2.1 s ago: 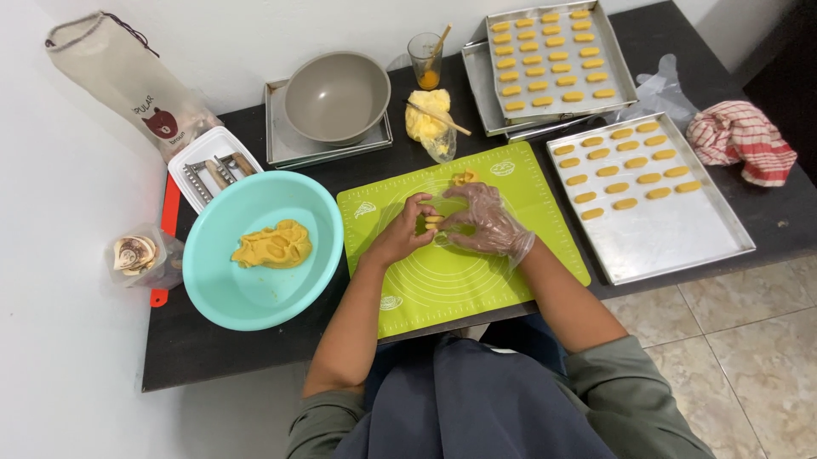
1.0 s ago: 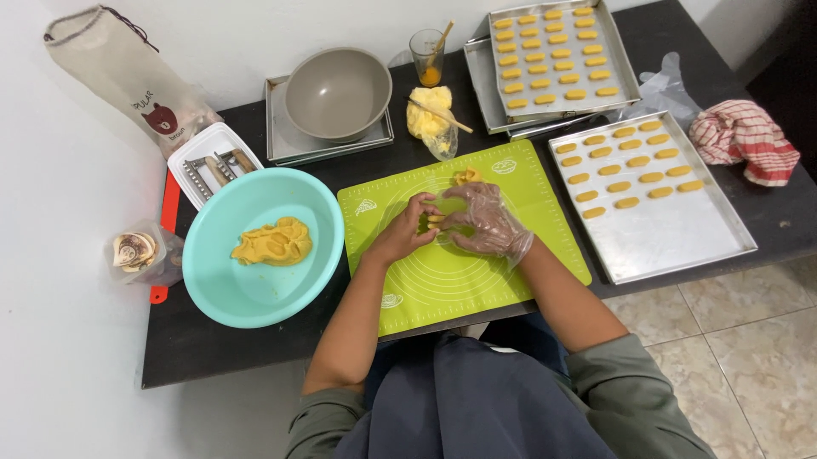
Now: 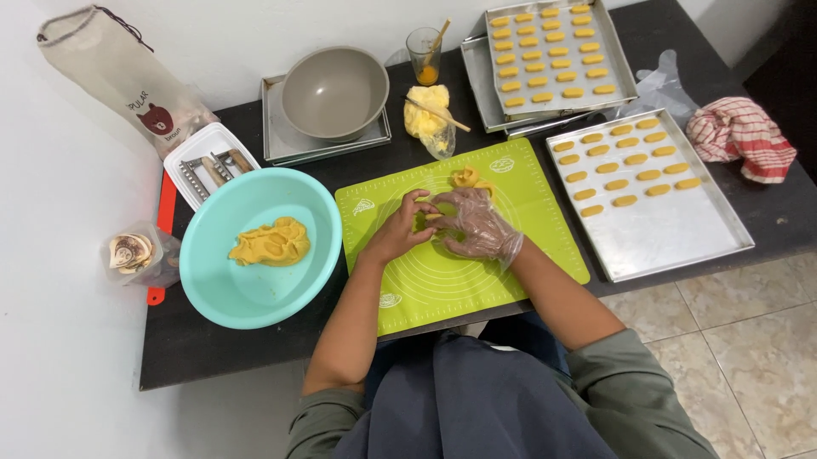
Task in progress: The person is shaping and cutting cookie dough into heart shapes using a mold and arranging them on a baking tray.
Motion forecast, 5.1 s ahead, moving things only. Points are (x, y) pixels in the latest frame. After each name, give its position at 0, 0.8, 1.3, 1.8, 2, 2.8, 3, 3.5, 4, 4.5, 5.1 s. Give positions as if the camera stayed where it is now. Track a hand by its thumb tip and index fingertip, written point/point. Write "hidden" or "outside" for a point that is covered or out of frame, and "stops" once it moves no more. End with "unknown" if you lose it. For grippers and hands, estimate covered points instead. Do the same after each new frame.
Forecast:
small metal cookie cutter: (430, 221) (407, 197) stops
oblong cut dough piece: hidden (432, 229) (432, 228) (431, 228) (432, 230) (432, 230) (432, 229) (433, 229) (434, 229) (435, 236) (476, 201)
oblong cut dough piece: (433, 217) (406, 193) stops
left hand: (432, 232)/(428, 193) (407, 207)/(388, 176) (408, 205)/(387, 172) stops
right hand: (446, 243)/(436, 226) (439, 236)/(428, 217) (430, 236)/(433, 226) (436, 231)/(441, 220) (435, 232)/(437, 225) (440, 243)/(422, 227) (442, 243)/(423, 224) (438, 246)/(421, 226) (439, 237)/(432, 215) (435, 241)/(435, 228) (476, 211)/(473, 194)

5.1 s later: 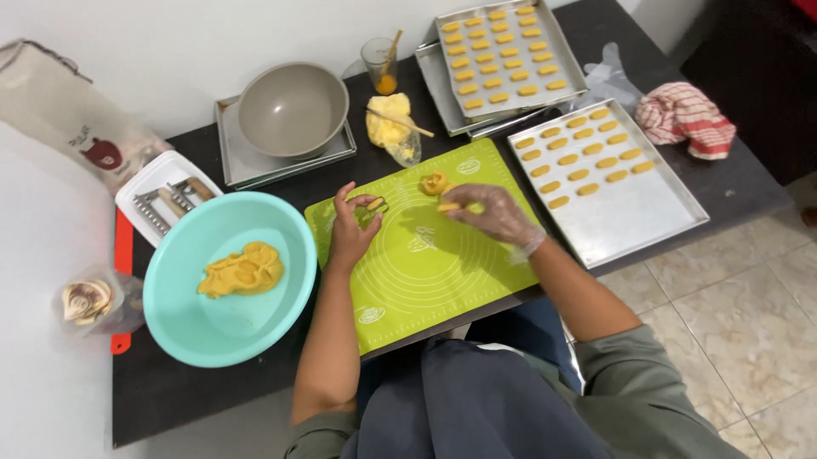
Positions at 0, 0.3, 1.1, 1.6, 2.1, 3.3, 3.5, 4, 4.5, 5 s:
small metal cookie cutter: (378, 207) (381, 208) (380, 207) (380, 207) (380, 208) (395, 227) stops
oblong cut dough piece: (448, 207) (550, 187) (566, 219) stops
left hand: (380, 216)/(353, 183) (383, 218)/(357, 184) (383, 219)/(356, 184) (383, 219)/(355, 185) (383, 220)/(355, 185) (404, 244)/(392, 198) (406, 244)/(395, 199) stops
right hand: (448, 216)/(444, 200) (555, 195)/(557, 186) (563, 221)/(566, 215) (579, 211)/(580, 205) (578, 216)/(580, 211) (418, 246)/(400, 227) stops

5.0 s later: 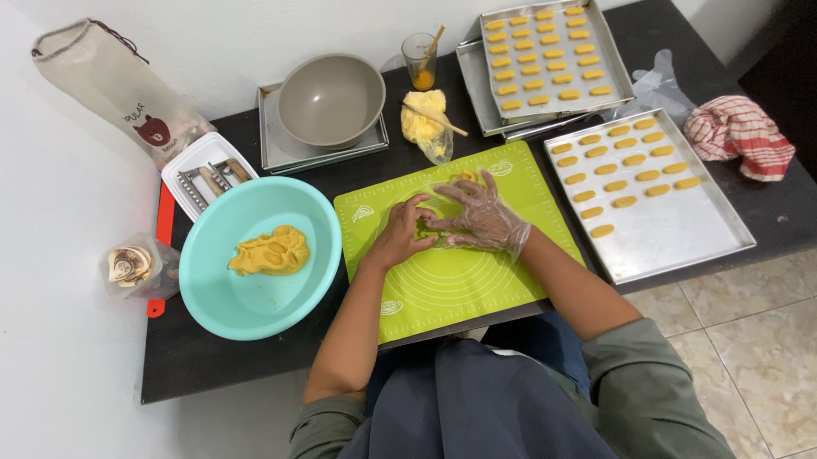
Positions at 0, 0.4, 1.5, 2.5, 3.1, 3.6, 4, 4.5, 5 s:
small metal cookie cutter: (426, 224) (427, 224) (430, 228) (430, 228) (430, 229) (438, 224) (399, 197) stops
left hand: (434, 238)/(429, 196) (435, 239)/(427, 198) (436, 241)/(431, 200) (442, 243)/(433, 201) (440, 242)/(433, 198) (442, 240)/(429, 193) (405, 206)/(371, 175) stops
right hand: (444, 244)/(428, 227) (444, 243)/(429, 227) (444, 239)/(444, 223) (435, 246)/(433, 225) (441, 239)/(441, 225) (452, 220)/(450, 216) (450, 246)/(432, 222) (450, 245)/(433, 225) (449, 241)/(433, 215)

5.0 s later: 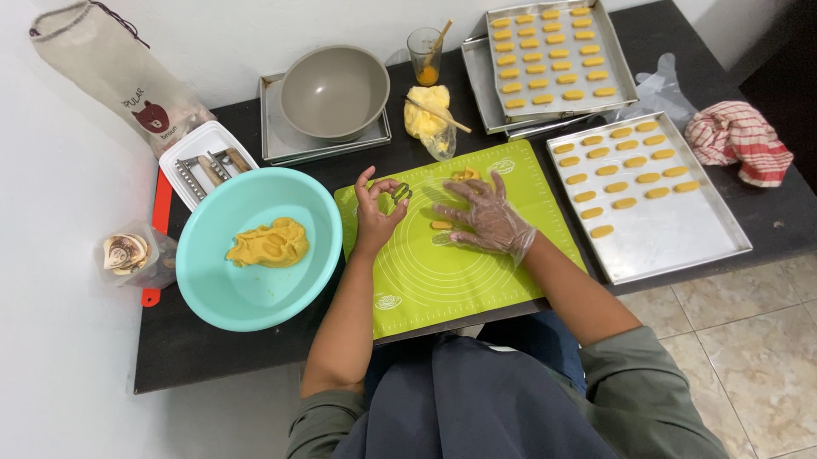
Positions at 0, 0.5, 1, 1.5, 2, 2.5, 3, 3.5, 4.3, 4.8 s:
oblong cut dough piece: (442, 224) (439, 229) (440, 229) (440, 230) (440, 224) (440, 231) (515, 208) (619, 235) (607, 247) (605, 247)
right hand: (449, 238)/(433, 211) (449, 240)/(435, 227) (447, 245)/(430, 229) (446, 242)/(429, 217) (445, 233)/(441, 212) (441, 235)/(443, 225) (514, 213)/(515, 203) (618, 234)/(617, 226) (603, 247)/(603, 241) (617, 240)/(618, 237)

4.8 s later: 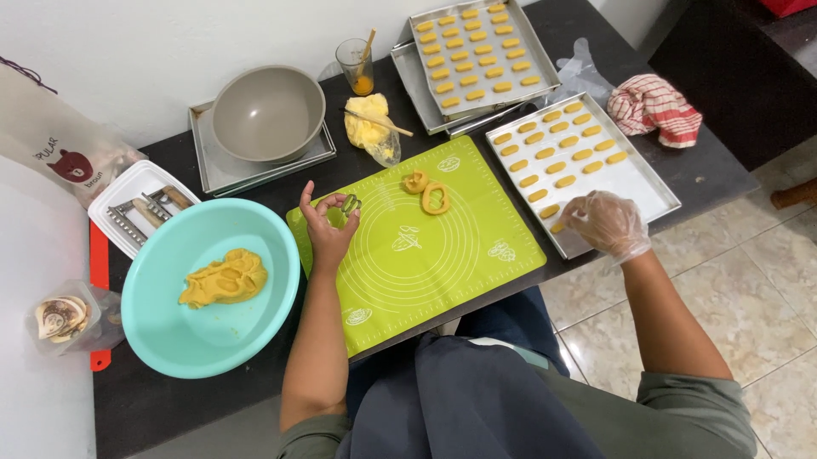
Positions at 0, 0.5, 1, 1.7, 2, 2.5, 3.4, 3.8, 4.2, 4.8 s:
small clump of yellow dough scraps: (429, 193) (429, 193) (429, 193) (414, 196) (425, 180) (400, 218) (395, 211) (392, 208) (388, 237) hidden
right hand: (567, 219)/(568, 216) (571, 219)/(571, 217) (421, 227)/(414, 179) (398, 203)/(419, 203) (420, 165)/(418, 175) (409, 229)/(408, 222) (385, 240)/(400, 231) (397, 179)/(385, 195) (393, 242)/(390, 237) (365, 262)/(359, 241)

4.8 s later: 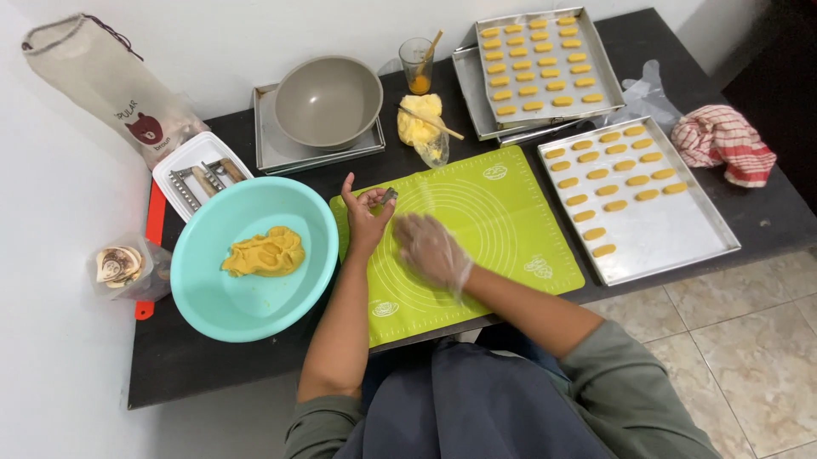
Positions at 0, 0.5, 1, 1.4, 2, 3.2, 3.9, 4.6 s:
right hand: (400, 255)/(396, 234) (429, 214)/(434, 192) (417, 280)/(415, 244) (421, 217)/(431, 192) (410, 286)/(420, 243) (431, 225)/(423, 208) (417, 244)/(412, 230) (390, 230)/(394, 195)

